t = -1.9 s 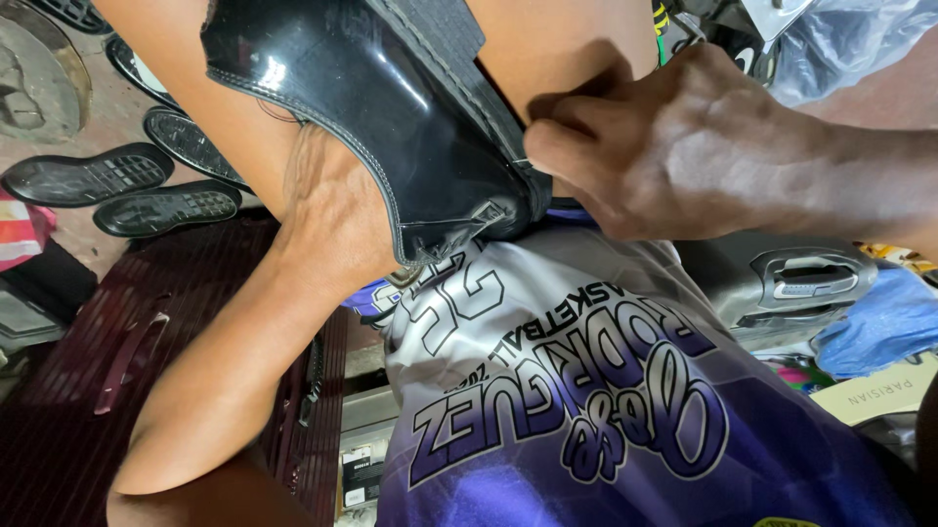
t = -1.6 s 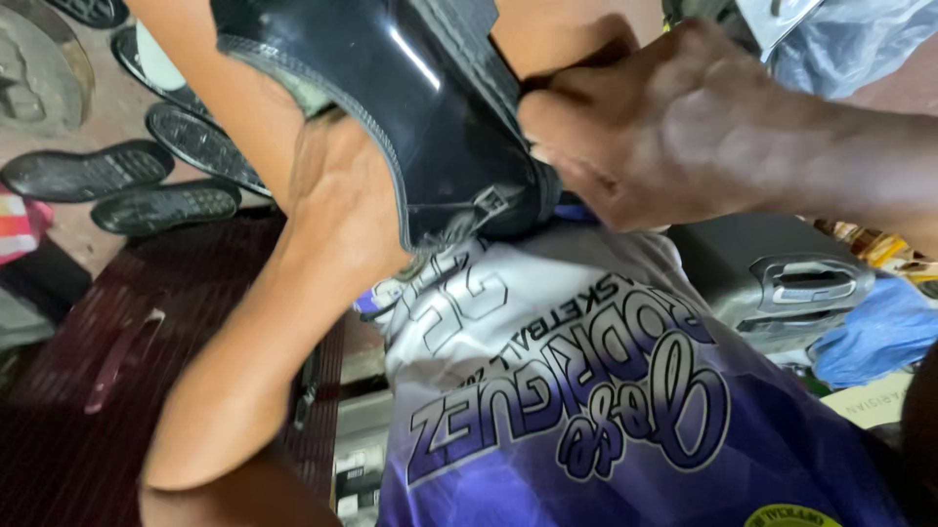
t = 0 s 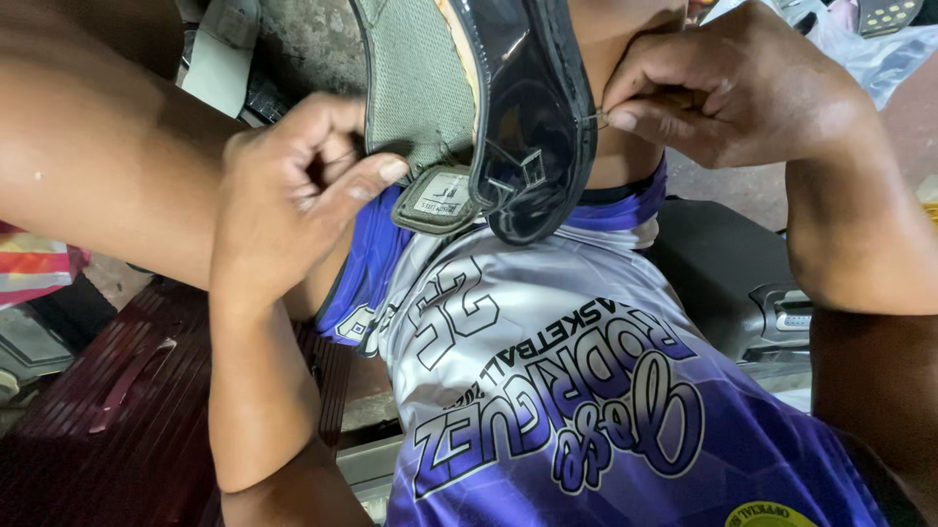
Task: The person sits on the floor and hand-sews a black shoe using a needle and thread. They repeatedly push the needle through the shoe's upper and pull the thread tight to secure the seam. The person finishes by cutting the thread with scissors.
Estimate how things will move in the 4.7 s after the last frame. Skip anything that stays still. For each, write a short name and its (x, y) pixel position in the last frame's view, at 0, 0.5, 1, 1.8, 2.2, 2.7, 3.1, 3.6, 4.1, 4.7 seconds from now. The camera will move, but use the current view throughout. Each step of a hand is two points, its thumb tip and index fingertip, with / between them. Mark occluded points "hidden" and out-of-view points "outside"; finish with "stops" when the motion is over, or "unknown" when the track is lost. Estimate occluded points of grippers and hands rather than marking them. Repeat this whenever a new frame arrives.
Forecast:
glossy black shoe: (491, 100) (458, 104) (428, 109) (425, 125) (407, 116) (384, 69) (387, 57) (391, 82) (374, 77) (412, 109)
sewing awl with yellowish handle: (623, 111) (601, 114) (539, 133) (524, 140) hidden hidden hidden (626, 141) (616, 138) (602, 135)
black thread: (437, 146) hidden hidden hidden (549, 108) (572, 106) (562, 120) (547, 166) (569, 90) (545, 118)
left hand: (377, 150)/(356, 139) (319, 87)/(341, 124) (440, 165)/(437, 133) (415, 178)/(423, 135) (434, 168)/(425, 130) (580, 158)/(562, 99) (544, 126)/(531, 121) (556, 194)/(558, 21) (568, 184)/outside (343, 144)/(338, 145)
right hand: (622, 116)/(627, 108) (584, 118)/(597, 109) (547, 145)/(570, 120) (566, 140)/(572, 120) (591, 120)/(665, 60) (612, 119)/(681, 80) (585, 211)/(586, 123) (576, 184)/(582, 166) (832, 12)/outside (570, 178)/(564, 99)

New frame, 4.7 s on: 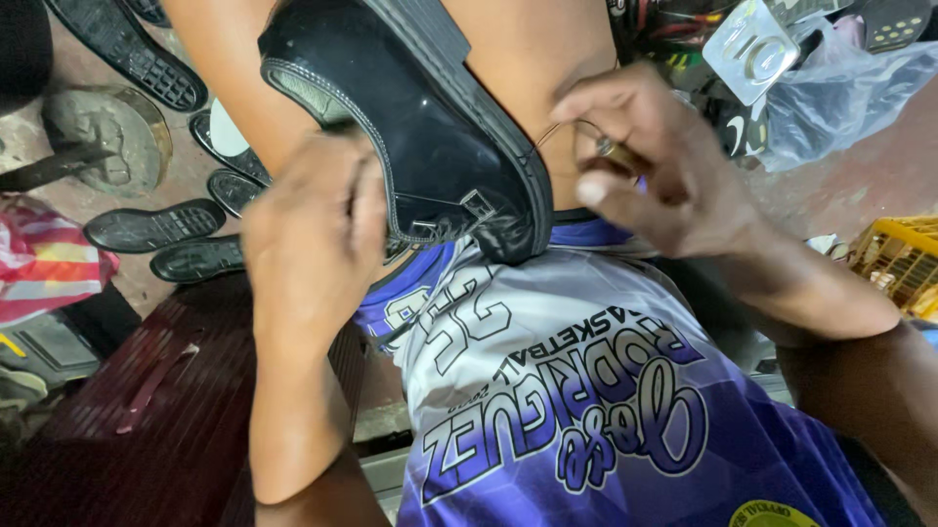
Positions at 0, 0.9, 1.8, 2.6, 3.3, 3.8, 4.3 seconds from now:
glossy black shoe: (432, 124) (418, 127) (410, 107) (415, 108) (411, 122) (398, 118) (404, 118)
sewing awl with yellowish handle: (607, 146) (582, 160) (511, 154) (515, 155) (519, 156) (502, 152) (505, 155)
black thread: (554, 132) (542, 132) (571, 80) (557, 91) (553, 75) stops
left hand: (370, 156)/(365, 157) (429, 198)/(414, 172) (449, 196)/(432, 160) (439, 195)/(419, 158) (436, 177)/(425, 186) (442, 194)/(427, 191) (467, 194)/(443, 162)
right hand: (577, 186)/(571, 115) (576, 218)/(561, 109) (472, 162)/(503, 173) (653, 47)/(651, 12) (583, 195)/(532, 143) (555, 174)/(521, 141) (564, 153)/(519, 140)

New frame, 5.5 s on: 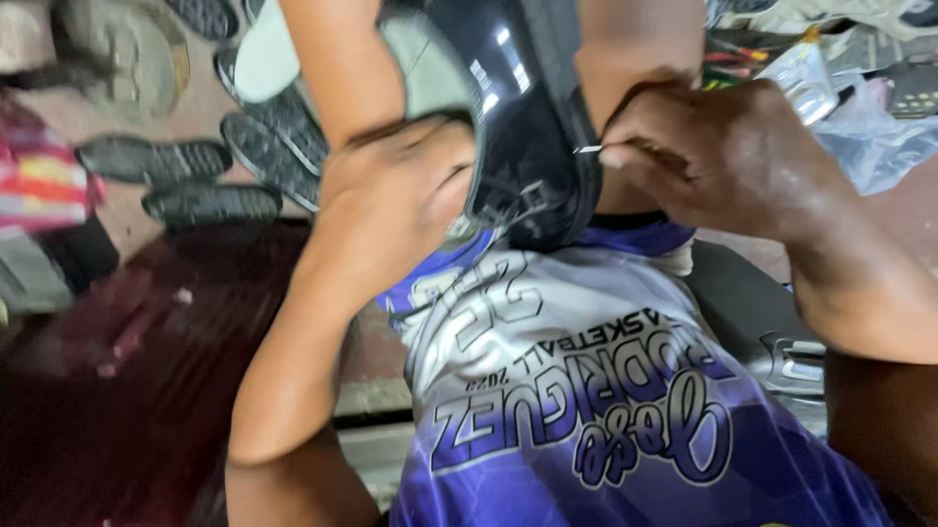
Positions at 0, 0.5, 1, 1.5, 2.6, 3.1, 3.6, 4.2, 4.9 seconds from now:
glossy black shoe: (513, 110) (508, 92) (507, 103) (521, 113) (512, 51) (518, 68) (497, 70) (508, 93) (486, 104)
sewing awl with yellowish handle: (608, 146) (607, 147) (607, 149) (607, 149) (655, 194) (716, 170) (696, 169) (669, 168) (603, 166)
black thread: hidden (387, 110) (405, 106) (389, 115) (673, 134) (654, 167) (687, 97) (621, 159) (338, 153)
left hand: (474, 166)/(470, 156) (468, 131)/(474, 131) (512, 157)/(512, 138) (517, 174)/(514, 162) (618, 160)/(628, 148) (636, 198)/(680, 56) (634, 193)/outside (463, 151)/(466, 131) (270, 160)/(235, 183)
right hand: (612, 157)/(631, 144) (612, 161)/(628, 146) (624, 161)/(629, 147) (635, 150)/(641, 134) (652, 229)/(677, 163) (652, 180)/(663, 171) (859, 75)/(868, 36) (637, 194)/(643, 119) (540, 200)/(583, 121)

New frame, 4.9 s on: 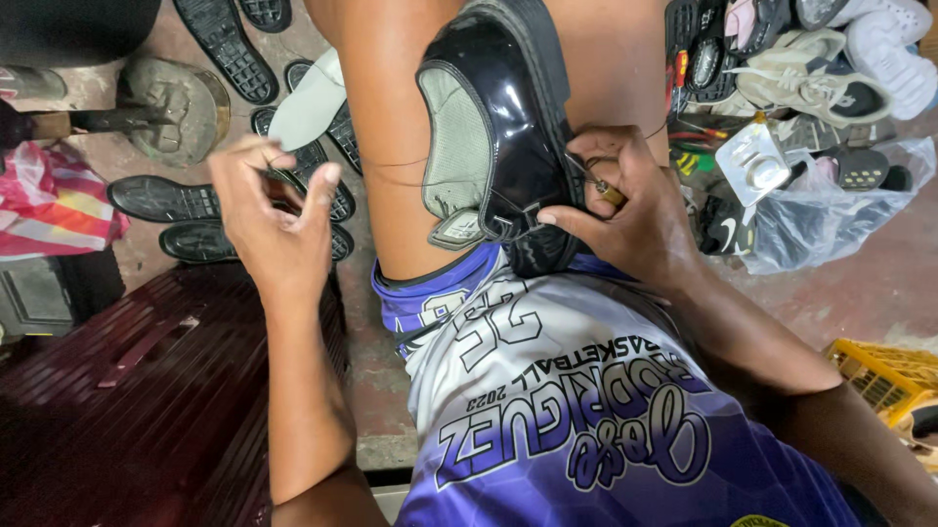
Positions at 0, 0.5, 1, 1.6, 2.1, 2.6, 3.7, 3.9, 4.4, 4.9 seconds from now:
glossy black shoe: (506, 135) (524, 134) (531, 131) (530, 131) (540, 133) (512, 108) (481, 135) (503, 142) (501, 145) (461, 152)
sewing awl with yellowish handle: (601, 186) (636, 192) (632, 178) (646, 185) (673, 183) hidden (709, 173) (593, 178) (645, 178) (571, 181)
black thread: (384, 165) (416, 136) (395, 150) (617, 173) (429, 129) (623, 116) (619, 152) (648, 117) (648, 117) (634, 118)
left hand: (325, 170)/(294, 186) (507, 192)/(494, 187) (261, 138)/(257, 190) (525, 191)/(518, 159) (492, 192)/(522, 136) (503, 178)/(495, 178) (498, 183)/(502, 166) (517, 183)/(518, 176) (515, 185)/(518, 165) (511, 226)/(500, 182)
right hand: (548, 216)/(584, 150) (629, 245)/(631, 136) (585, 216)/(613, 150) (616, 194)/(629, 174) (670, 141)/(662, 160) (533, 155)/(562, 170) (674, 154)/(650, 135) (629, 186)/(595, 158) (588, 181)/(600, 150) (542, 214)/(548, 161)

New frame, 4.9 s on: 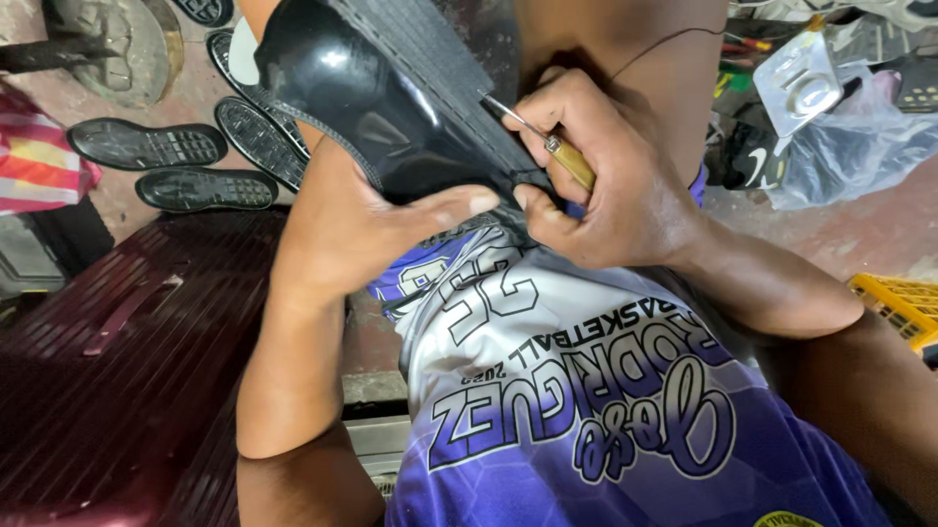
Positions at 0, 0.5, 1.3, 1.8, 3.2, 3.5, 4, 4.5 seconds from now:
glossy black shoe: (410, 110) (414, 116) (455, 114) (457, 120) (493, 88) (493, 87) (490, 93) (483, 71)
sewing awl with yellowish handle: (554, 145) (569, 170) (641, 160) (813, 61) hidden (584, 134) (576, 124) (551, 121)
black thread: (642, 54) (652, 58) (567, 161) (621, 65) stops
left hand: (477, 205)/(464, 148) (479, 178)/(459, 140) (505, 157)/(487, 129) (491, 167)/(471, 145) (544, 130)/(528, 102) (544, 143)/(524, 107) (444, 167)/(457, 137) (463, 132)/(470, 114)
right hand: (519, 185)/(523, 121) (516, 170)/(531, 136) (596, 204)/(623, 141) (738, 64)/(733, 75) (646, 148)/(604, 123) (643, 131)/(604, 123) (648, 132)/(612, 116) (586, 119)/(591, 105)

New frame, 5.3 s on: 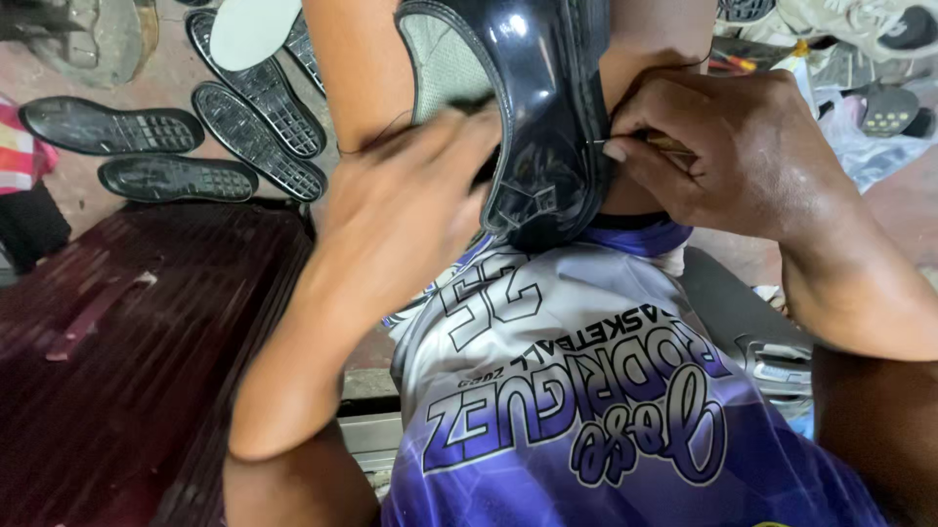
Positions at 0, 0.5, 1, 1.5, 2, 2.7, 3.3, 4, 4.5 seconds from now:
glossy black shoe: (525, 110) (551, 88) (552, 86) (539, 98) (543, 89) (560, 52) (587, 85) (543, 88) (558, 64)
sewing awl with yellowish handle: (630, 142) (632, 139) (631, 139) (663, 127) (693, 114) (708, 155) (720, 187) (726, 183) hidden
black thread: (559, 97) (488, 102) (701, 70) (695, 68) (626, 127) (658, 142) (653, 136) (641, 176) (690, 96)
left hand: (476, 173)/(488, 131) (476, 115)/(492, 121) (552, 150)/(547, 139) (540, 164)/(534, 149) (519, 125)/(517, 127) (666, 160)/(686, 141) (576, 158)/(598, 27) (623, 211)/(701, 64) (655, 206)/outside
right hand: (612, 152)/(628, 138) (648, 148)/(664, 139) (673, 160)/(664, 146) (657, 147)/(662, 136) (678, 138)/(760, 94) (696, 168)/(761, 130) (666, 194)/(673, 198) (660, 192)/(675, 184) unknown

